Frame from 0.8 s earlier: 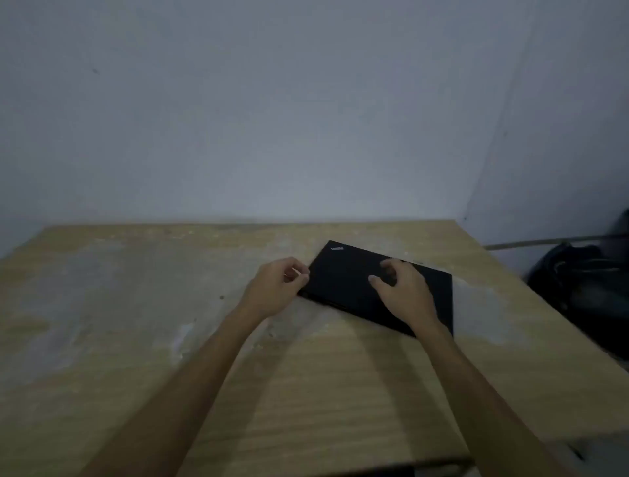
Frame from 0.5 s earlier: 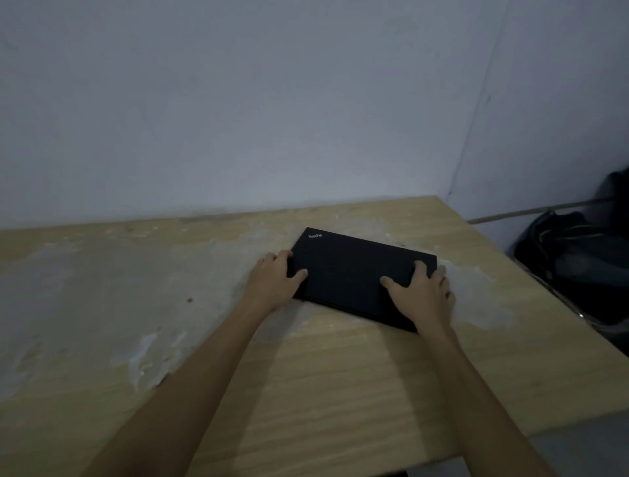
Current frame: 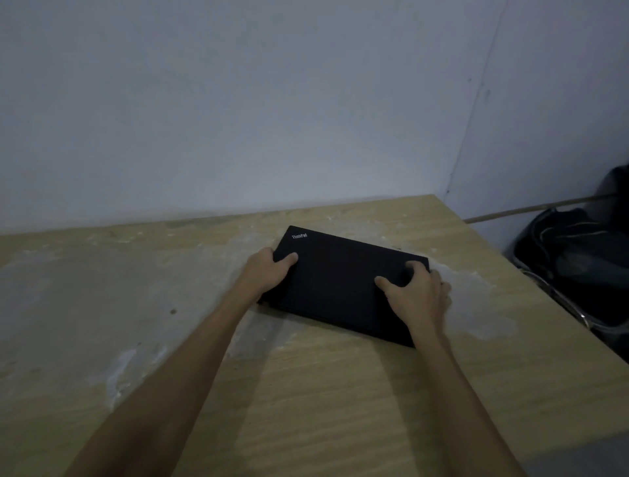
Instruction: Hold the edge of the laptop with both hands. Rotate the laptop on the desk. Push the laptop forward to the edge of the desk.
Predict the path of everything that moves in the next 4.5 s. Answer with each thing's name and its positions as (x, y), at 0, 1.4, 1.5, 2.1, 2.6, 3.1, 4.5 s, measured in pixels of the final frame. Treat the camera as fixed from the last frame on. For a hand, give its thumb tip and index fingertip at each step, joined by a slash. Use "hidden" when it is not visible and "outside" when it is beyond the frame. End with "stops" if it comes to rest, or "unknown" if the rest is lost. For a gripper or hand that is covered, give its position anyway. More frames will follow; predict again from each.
black ThinkPad laptop: (346, 284) (259, 259) (258, 266) (240, 319) (233, 329) (209, 283) (230, 256)
left hand: (294, 252)/(282, 261) (153, 253)/(161, 256) (154, 250)/(164, 255) (176, 213)/(170, 217) (161, 212)/(169, 261) (105, 244)/(118, 277) (176, 239)/(171, 252)
right hand: (379, 276)/(408, 266) (306, 249)/(308, 249) (314, 242)/(313, 243) (253, 233)/(248, 244) (224, 239)/(251, 253) (276, 242)/(309, 225) (277, 231)/(287, 234)

